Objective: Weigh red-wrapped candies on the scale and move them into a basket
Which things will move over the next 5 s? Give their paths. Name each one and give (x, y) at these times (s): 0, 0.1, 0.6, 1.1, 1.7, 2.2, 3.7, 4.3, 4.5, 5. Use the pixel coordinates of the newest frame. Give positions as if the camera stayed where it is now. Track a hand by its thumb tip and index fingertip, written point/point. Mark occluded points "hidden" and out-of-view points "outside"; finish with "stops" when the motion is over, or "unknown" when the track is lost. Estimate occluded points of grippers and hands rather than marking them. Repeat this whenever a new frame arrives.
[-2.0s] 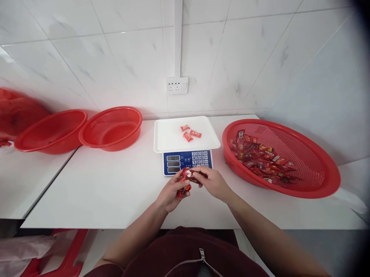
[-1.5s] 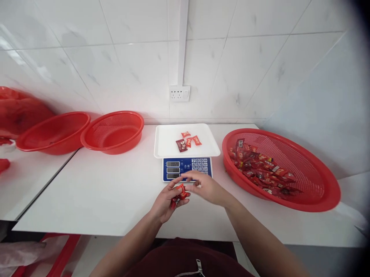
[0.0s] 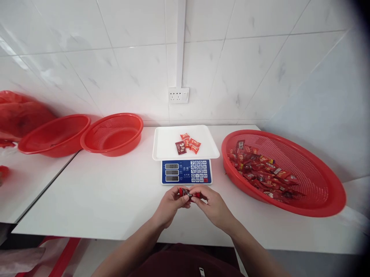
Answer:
dark red candy packet: (185, 193) (185, 190) (174, 141) stops
dark red candy packet: hidden hidden hidden hidden hidden (276, 158) (202, 130) (194, 201) stops
left hand: (190, 196)/(191, 191) (190, 192)/(189, 186) (175, 142)/(172, 134) (193, 202)/(198, 201) (196, 209)/(201, 209) (196, 206)/(200, 206) (195, 210)/(201, 209) (192, 200)/(192, 199) (186, 193)/(183, 197) (190, 195)/(187, 200)
right hand: (195, 196)/(189, 196) (197, 193)/(192, 191) (210, 203)/(204, 200) (256, 182)/(244, 171) (257, 170)/(256, 165) (270, 160)/(264, 157) (194, 132)/(193, 134) (189, 207)/(191, 210) (188, 198)/(191, 208) (190, 203)/(188, 213)

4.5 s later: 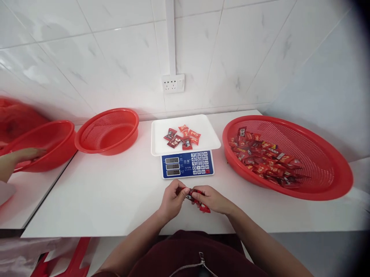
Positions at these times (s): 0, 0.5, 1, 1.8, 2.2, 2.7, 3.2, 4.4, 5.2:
red perforated plastic basket: (108, 131) (108, 131) (108, 131) (108, 131) (108, 131) (109, 144) (115, 155) stops
dark red candy packet: (175, 142) (175, 142) (175, 142) (175, 142) (175, 142) (175, 142) (175, 142) (176, 141) (125, 152)
left hand: (188, 188)/(185, 192) (192, 189)/(190, 194) (197, 186)/(195, 183) (196, 188)/(197, 186) (139, 148)/(133, 139) (119, 162)/(118, 164) (138, 168)/(137, 163) (177, 144)/(175, 138) (183, 145)/(191, 142)

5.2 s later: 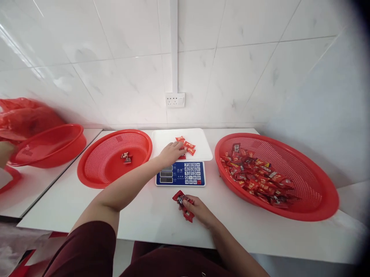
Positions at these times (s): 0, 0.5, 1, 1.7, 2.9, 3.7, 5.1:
dark red candy packet: (182, 155) (144, 161) (103, 168) stops
orange-red candy packet: (182, 145) (182, 145) (181, 144) (172, 145) hidden hidden (111, 168)
dark red candy packet: (179, 198) (175, 201) (178, 199) (177, 199) (174, 201) (175, 201) (175, 152)
red candy packet with white label: (188, 215) (186, 218) (188, 217) (186, 217) (185, 218) (185, 218) (185, 143)
left hand: (178, 154)/(186, 152) (147, 145)/(152, 143) (178, 145)/(180, 141) (167, 146)/(173, 143) (174, 145)/(176, 142) (155, 144)/(159, 141) (148, 186)/(152, 179)
right hand: (182, 199)/(180, 205) (179, 203)/(179, 208) (181, 201)/(180, 207) (181, 201)/(180, 208) (178, 203)/(178, 209) (177, 204)/(179, 209) (179, 143)/(180, 141)

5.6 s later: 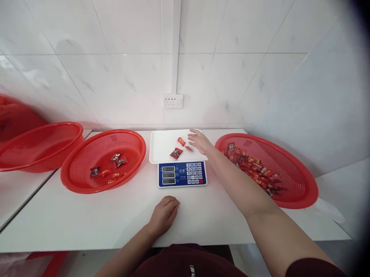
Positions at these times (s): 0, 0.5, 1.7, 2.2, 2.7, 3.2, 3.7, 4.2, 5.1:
small red candy: hidden hidden hidden hidden hidden hidden (198, 143) (175, 147) (175, 147)
red and yellow candy: hidden hidden hidden hidden hidden hidden hidden (191, 138) (186, 143)
right hand: (190, 137)/(189, 130) (234, 158)/(232, 158) (233, 171)/(226, 167) (228, 169)/(224, 159) (231, 168)/(228, 164) (244, 151)/(245, 147) (197, 141)/(197, 138) (187, 140)/(186, 137) (190, 144)/(186, 138)

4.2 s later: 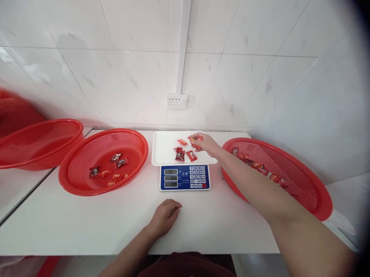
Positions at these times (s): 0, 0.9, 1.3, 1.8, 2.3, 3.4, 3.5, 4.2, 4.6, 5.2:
red and yellow candy: (195, 140) (189, 145) stops
red candy packet: hidden hidden hidden hidden hidden hidden hidden hidden (247, 135) (186, 153)
red candy packet with picture: hidden hidden hidden hidden hidden hidden hidden hidden (250, 133) (197, 137)
right hand: (191, 143)/(190, 139) (194, 146)/(190, 140) (197, 142)/(197, 140) (240, 145)/(238, 143) unknown

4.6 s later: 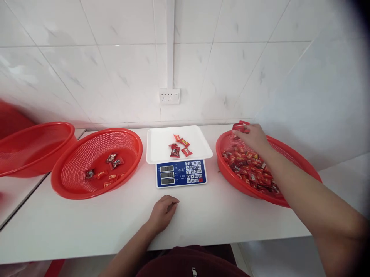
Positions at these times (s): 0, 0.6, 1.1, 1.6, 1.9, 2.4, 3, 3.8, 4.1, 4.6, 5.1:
red candy packet: (240, 127) (180, 150) (180, 150) (180, 150) (180, 150) (180, 150) (180, 150) (180, 150) (180, 150) (180, 150) hidden
red candy packet with picture: (243, 125) (190, 132) (193, 138) (187, 148) hidden hidden hidden hidden hidden hidden hidden
left hand: (174, 205)/(180, 204) (174, 205)/(179, 204) (174, 205)/(179, 204) (174, 205)/(179, 204) (174, 205)/(179, 204) (174, 205)/(180, 204) (174, 205)/(179, 204) (175, 205)/(180, 204) (176, 205)/(181, 204) (176, 203)/(182, 201) (194, 163)/(193, 152)
right hand: (231, 131)/(233, 132) (187, 140)/(188, 139) (196, 142)/(190, 138) (192, 145)/(182, 140) (202, 147)/(195, 144) (195, 159)/(188, 156) (172, 168)/(169, 159) (237, 181)/(231, 175) (195, 210)/(188, 209) (187, 208)/(181, 209) (187, 206)/(182, 207)

